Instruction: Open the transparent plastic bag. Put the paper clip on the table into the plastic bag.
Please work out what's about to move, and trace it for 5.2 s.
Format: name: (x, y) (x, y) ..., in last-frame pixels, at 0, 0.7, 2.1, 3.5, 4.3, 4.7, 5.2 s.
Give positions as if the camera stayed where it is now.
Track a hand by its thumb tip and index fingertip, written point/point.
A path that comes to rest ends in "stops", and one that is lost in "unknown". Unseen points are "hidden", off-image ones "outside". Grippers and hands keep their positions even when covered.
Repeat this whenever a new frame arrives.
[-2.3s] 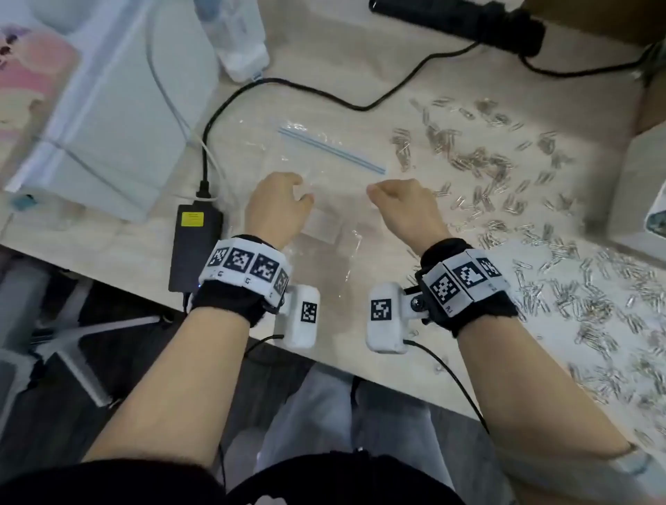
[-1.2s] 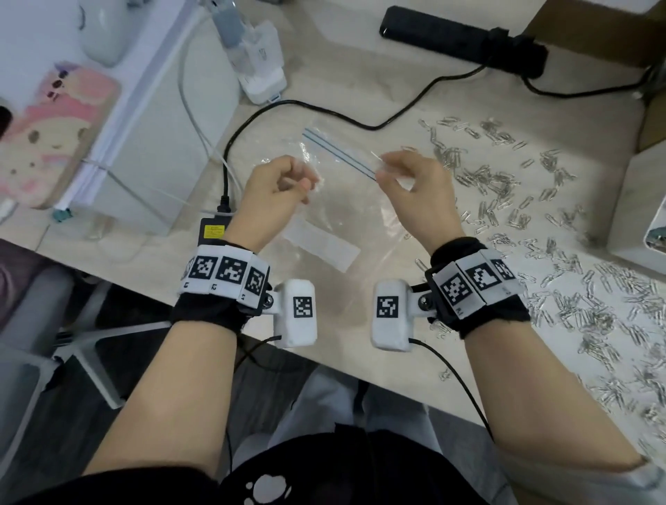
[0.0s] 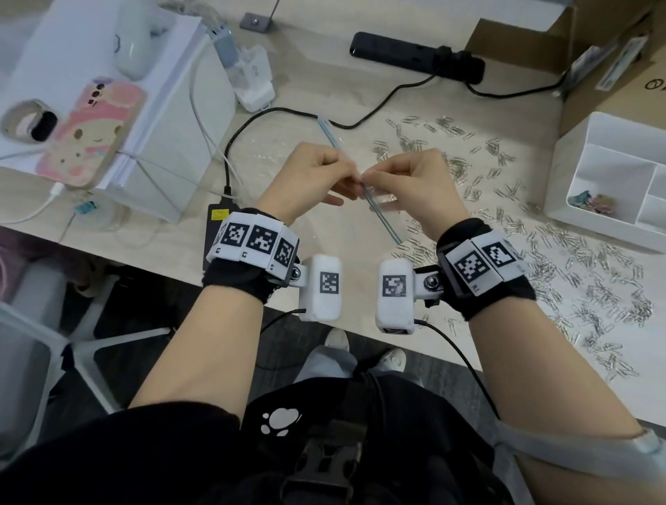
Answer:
clear zip bag with blue seal: (356, 193) (354, 195) (366, 181) (471, 266) (496, 284) (476, 286) (481, 336)
left hand: (354, 171)/(361, 180) (340, 181)/(339, 200) (328, 172)/(323, 170) (435, 227)/(455, 221) (459, 248)/(475, 242) (445, 235)/(466, 237) (463, 279)/(482, 284)
right hand: (366, 179)/(364, 184) (373, 180)/(365, 191) (405, 195)/(407, 176) (510, 249)/(499, 203) (471, 329)/(551, 246) (453, 296)/(531, 253) (460, 342)/(507, 327)

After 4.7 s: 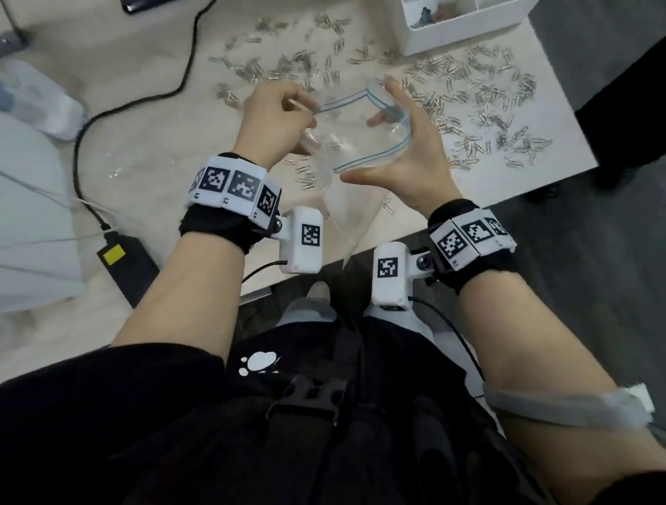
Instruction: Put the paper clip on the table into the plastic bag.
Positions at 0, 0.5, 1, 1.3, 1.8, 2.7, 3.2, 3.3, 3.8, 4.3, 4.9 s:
clear zip bag with blue seal: (359, 151) (394, 193) (441, 232) (436, 252) (423, 267) (406, 266) (404, 258) stops
bunch of silver paper clips: hidden (335, 177) (335, 177) (335, 177) (335, 177) (363, 171) (370, 174) (374, 178) (386, 194) (396, 206) (397, 205)
left hand: (306, 125)/(322, 112) (353, 155)/(370, 147) (415, 189)/(426, 184) (416, 210)/(425, 203) (351, 167)/(358, 160) (360, 179)/(355, 149) (361, 182)/(360, 150) (367, 188)/(372, 158) (379, 203)/(383, 172) (395, 187)/(402, 157) (385, 196)/(388, 163)
right hand: (336, 171)/(386, 88) (372, 208)/(411, 170) (424, 240)/(458, 217) (421, 255)/(459, 235) (411, 274)/(444, 265) (397, 271)/(427, 259) (393, 259)/(419, 251) (392, 260)/(420, 252) (393, 261)/(422, 252) (396, 258)/(424, 250) (398, 258)/(427, 249)

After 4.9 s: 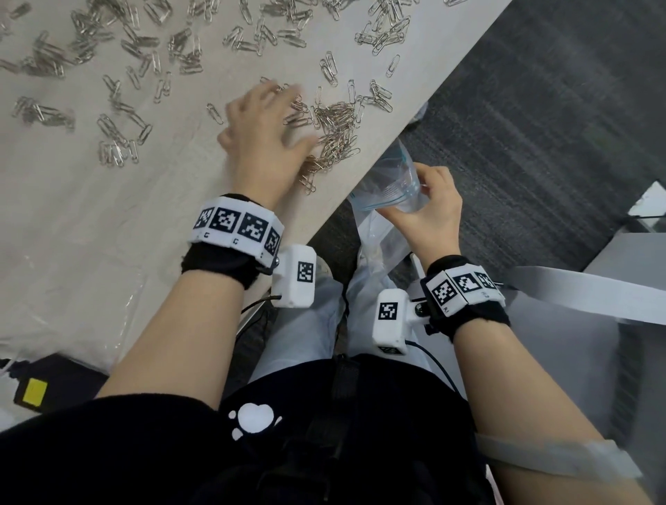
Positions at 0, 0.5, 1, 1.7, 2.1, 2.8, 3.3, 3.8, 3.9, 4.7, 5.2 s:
bunch of silver paper clips: (333, 133) (325, 140) (334, 134) (368, 149) (370, 236) hidden hidden hidden hidden hidden hidden
left hand: (318, 133)/(297, 86) (310, 177)/(289, 150) (341, 162)/(323, 90) (369, 174)/(372, 137) (352, 149)/(376, 121) (357, 170)/(383, 163) (343, 189)/(324, 127) (358, 148)/(352, 132) (348, 148)/(337, 126) (362, 182)/(345, 116) (383, 171)/(393, 156)

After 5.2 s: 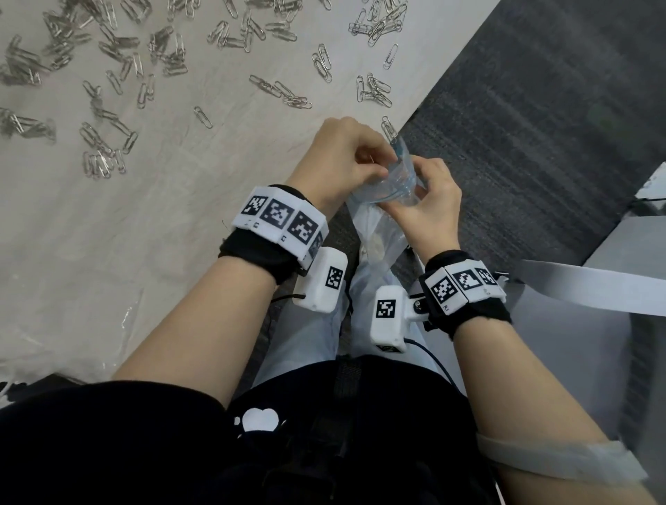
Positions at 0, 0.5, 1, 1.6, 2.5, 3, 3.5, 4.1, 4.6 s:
bunch of silver paper clips: hidden hidden hidden hidden (382, 227) (378, 223) (374, 215) (375, 211) (379, 210)
bunch of silver paper clips: (106, 147) (106, 147) (106, 147) (106, 147) (106, 147) (123, 103) (187, 74) (259, 71) (254, 96)
left hand: (383, 171)/(393, 155) (366, 144)/(391, 151) (345, 155)/(388, 138) (352, 145)/(377, 140) (241, 109)/(233, 64) (184, 103)/(122, 81) (182, 78)/(134, 44) (268, 88)/(250, 44) (264, 139)/(224, 86)
right hand: (371, 189)/(396, 164) (373, 189)/(396, 160) (373, 186)/(396, 159) (375, 185)/(399, 160) (377, 190)/(400, 162) (374, 182)/(393, 157) (371, 177)/(390, 152) stops

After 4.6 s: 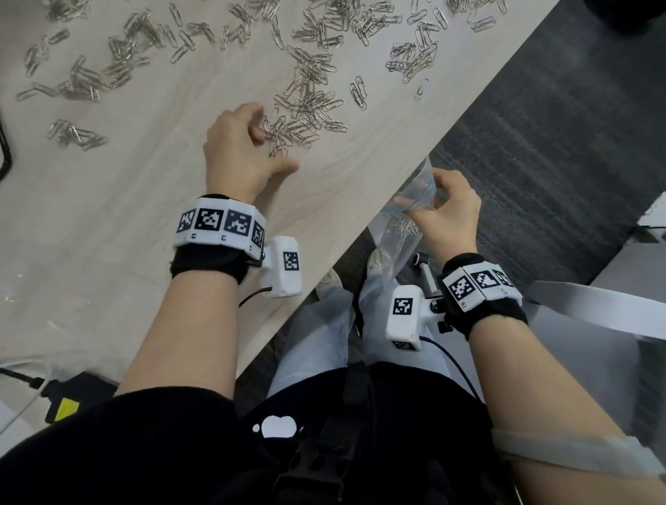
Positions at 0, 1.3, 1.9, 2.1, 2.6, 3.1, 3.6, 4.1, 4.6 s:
clear zip bag with blue seal: (402, 211) (414, 209) stops
bunch of silver paper clips: (297, 120) (364, 126) (379, 137) (362, 143) (363, 142) (368, 142) (403, 170) (409, 191) hidden
left hand: (302, 158)/(267, 109) (349, 116)/(354, 82) (376, 141)/(380, 111) (272, 126)/(262, 105) (322, 163)/(328, 144) (362, 178)/(352, 102) (399, 186)/(411, 158) (405, 184)/(434, 161) (389, 174)/(375, 104)
right hand: (399, 195)/(416, 173) (406, 204)/(429, 182) (409, 202)/(430, 181) (407, 202)/(429, 181) stops

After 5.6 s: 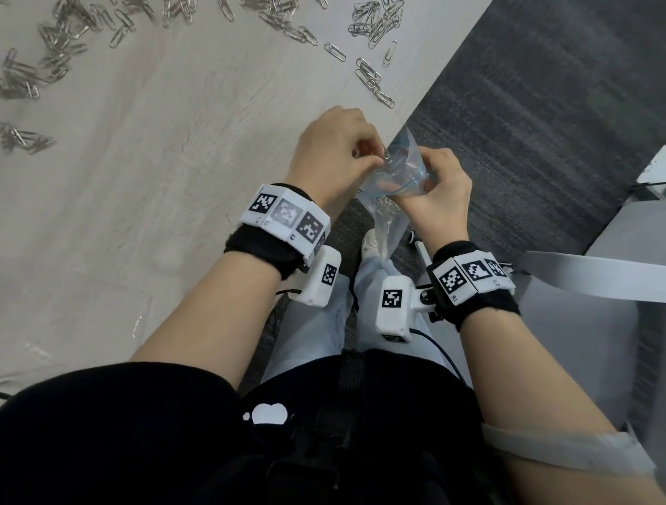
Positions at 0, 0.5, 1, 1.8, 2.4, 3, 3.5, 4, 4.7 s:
clear zip bag with blue seal: (392, 185) (402, 178) (424, 146) (437, 122) (436, 121) (437, 123) (442, 115) stops
bunch of silver paper clips: (278, 12) (278, 12) outside outside (410, 43) (413, 52) (418, 55) (435, 59) (452, 68)
left hand: (388, 157)/(382, 150) (346, 80)/(323, 24) outside (370, 12)/outside (404, 57)/(406, 19) (415, 89)/(401, 29) (405, 82)/(385, 17) (418, 84)/(423, 49) (425, 74)/(453, 53)
right hand: (381, 178)/(402, 155) (392, 172)/(413, 153) (415, 142)/(437, 123) (423, 109)/(447, 92) (427, 106)/(447, 85) (427, 109)/(447, 91) (432, 99)/(455, 80) (428, 99)/(451, 78) (429, 95)/(450, 78)

